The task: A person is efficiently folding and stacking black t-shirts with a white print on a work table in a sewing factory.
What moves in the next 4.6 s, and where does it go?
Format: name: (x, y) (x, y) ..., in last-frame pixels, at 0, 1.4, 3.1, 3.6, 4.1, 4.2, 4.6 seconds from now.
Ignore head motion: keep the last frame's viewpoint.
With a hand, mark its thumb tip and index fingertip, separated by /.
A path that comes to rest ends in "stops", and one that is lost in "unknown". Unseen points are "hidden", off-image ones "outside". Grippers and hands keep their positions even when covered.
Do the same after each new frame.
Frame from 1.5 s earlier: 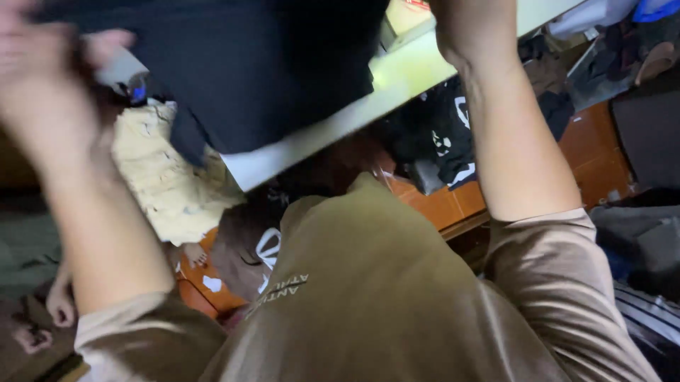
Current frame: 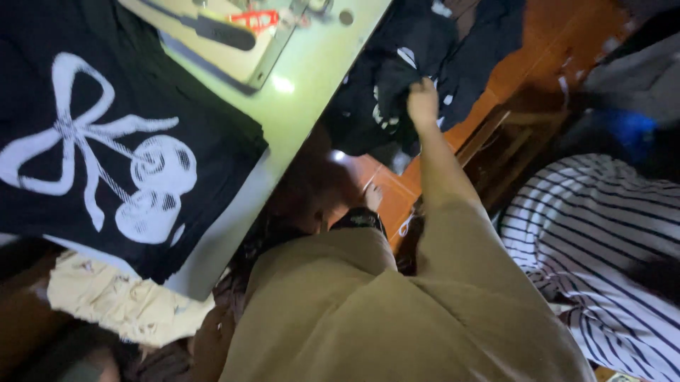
black t-shirt with white cherry print: (404, 90) (452, 296) (373, 246) (430, 179) (270, 295) (198, 285) outside
left hand: (230, 311)/(229, 303) outside/(607, 332) (258, 289)/(276, 274) (275, 321)/(273, 304) (122, 379)/(130, 378) outside outside
right hand: (418, 84)/(420, 80) (500, 356)/(486, 315) (506, 259)/(500, 250) (490, 276)/(495, 265) (395, 281)/(370, 270) (311, 251)/(298, 252) (190, 179)/(133, 175)

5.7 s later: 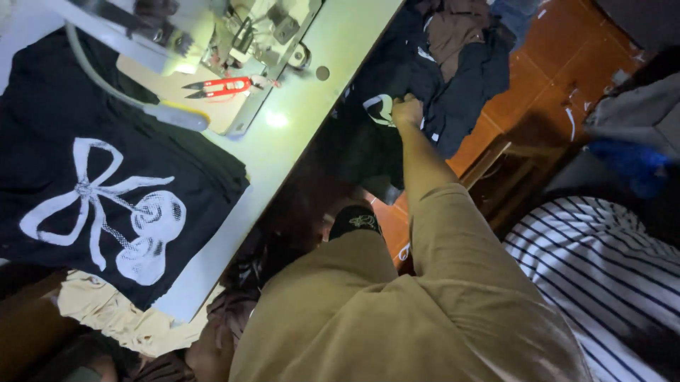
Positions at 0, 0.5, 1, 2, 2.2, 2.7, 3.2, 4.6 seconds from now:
black t-shirt with white cherry print: (388, 106) (432, 186) (404, 302) (305, 280) (306, 275) (264, 297) (277, 288) outside
left hand: (222, 329)/(214, 316) (310, 253)/(311, 225) outside/(338, 342) (242, 292)/(225, 263) (210, 337)/(215, 329) outside (156, 380)/outside outside
right hand: (398, 98)/(405, 99) (504, 172)/(509, 155) (510, 254)/(502, 260) (315, 354)/(315, 347) (384, 288)/(382, 277) (270, 366)/(272, 327) (346, 291)/(345, 267) unknown

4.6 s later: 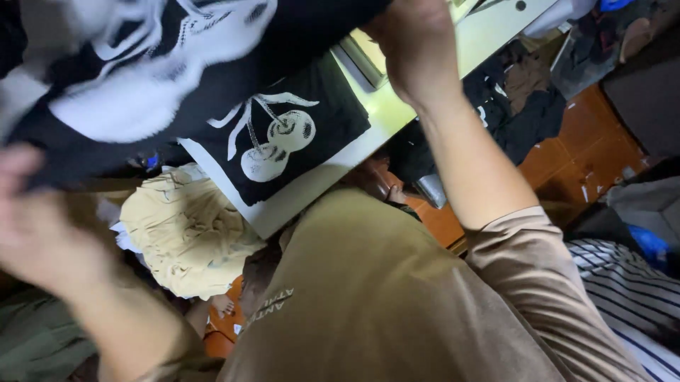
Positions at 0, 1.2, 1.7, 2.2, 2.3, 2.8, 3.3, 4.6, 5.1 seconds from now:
black t-shirt with white cherry print: (170, 64) (250, 100) stops
black t-shirt with white cherry print: hidden hidden hidden hidden hidden (454, 147) (530, 165) (462, 178) (446, 154)

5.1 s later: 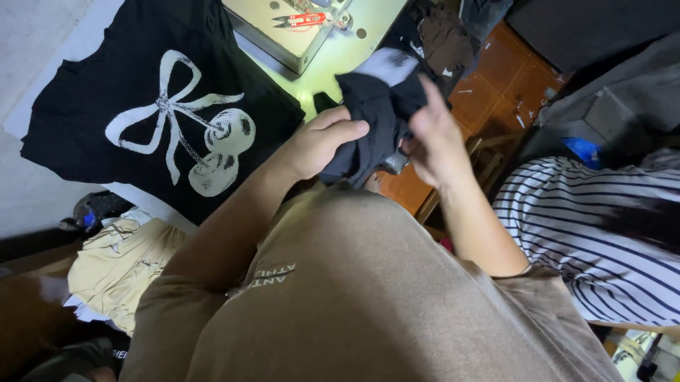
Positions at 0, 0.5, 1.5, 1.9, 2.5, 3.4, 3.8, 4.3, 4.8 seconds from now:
black t-shirt with white cherry print: (374, 111) (382, 132) (367, 176) (402, 151) (365, 197) (150, 108) (175, 118) stops
black t-shirt with white cherry print: hidden hidden hidden hidden hidden hidden hidden (399, 128) (429, 115)
left hand: (356, 130)/(362, 134) (379, 149)/(370, 113) (297, 182)/(299, 178) (349, 139)/(348, 129) (299, 250)/(304, 241) (165, 226)/(161, 205) (230, 231)/(199, 223) (280, 248)/(274, 241) (320, 191)/(318, 197)
right hand: (427, 90)/(410, 71) (389, 110)/(390, 104) (460, 167)/(445, 160) (487, 145)/(488, 139) (450, 186)/(448, 190) (288, 93)/(263, 83) (356, 116)/(354, 101) (405, 133)/(410, 135) (470, 103)/(463, 100)

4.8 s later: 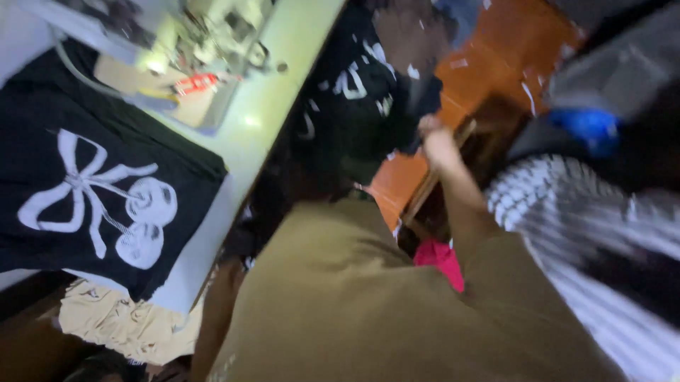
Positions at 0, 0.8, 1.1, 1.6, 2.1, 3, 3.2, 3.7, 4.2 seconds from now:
black t-shirt with white cherry print: (382, 143) (341, 210) (326, 228) (333, 215) (342, 231) (286, 261) (195, 260) (54, 221) (103, 194)
left hand: (244, 273)/(244, 275) (295, 249)/(301, 231) (294, 273)/(306, 256) (248, 260)/(249, 240) (265, 253)/(265, 242) (188, 353)/(187, 332) outside outside (152, 327)/(126, 321)
right hand: (428, 128)/(420, 124) (344, 267)/(349, 269) (302, 282)/(295, 255) (354, 255)/(348, 247) (393, 306)/(394, 299) (346, 263)/(325, 258) (197, 254)/(193, 243) (153, 189)/(126, 194) (281, 179)/(275, 157)

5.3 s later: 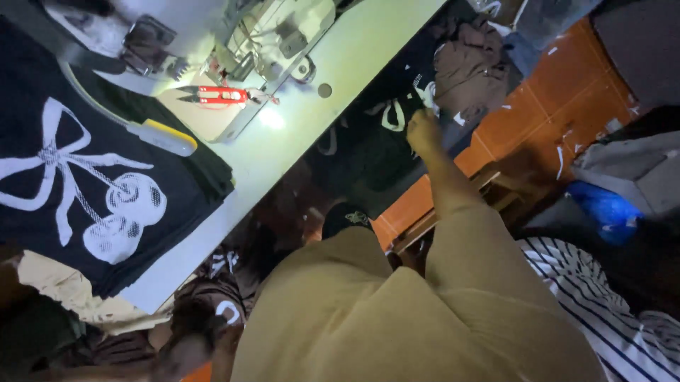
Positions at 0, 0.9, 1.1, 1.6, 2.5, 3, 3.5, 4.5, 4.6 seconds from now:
black t-shirt with white cherry print: (409, 143) (417, 177) (434, 219) (344, 326) (341, 243) (247, 316) outside (74, 189) (74, 189)
left hand: (239, 318)/(235, 311) (222, 306)/(226, 295) (223, 307)/(232, 288) (291, 357)/(301, 326) (215, 367)/(209, 361) outside outside unknown
right hand: (415, 124)/(415, 121) (454, 180)/(459, 187) (494, 233)/(511, 252) outside (421, 353)/(429, 348) (314, 345)/(303, 333) (79, 286)/(72, 305) (389, 135)/(392, 120) (400, 128)/(404, 120)

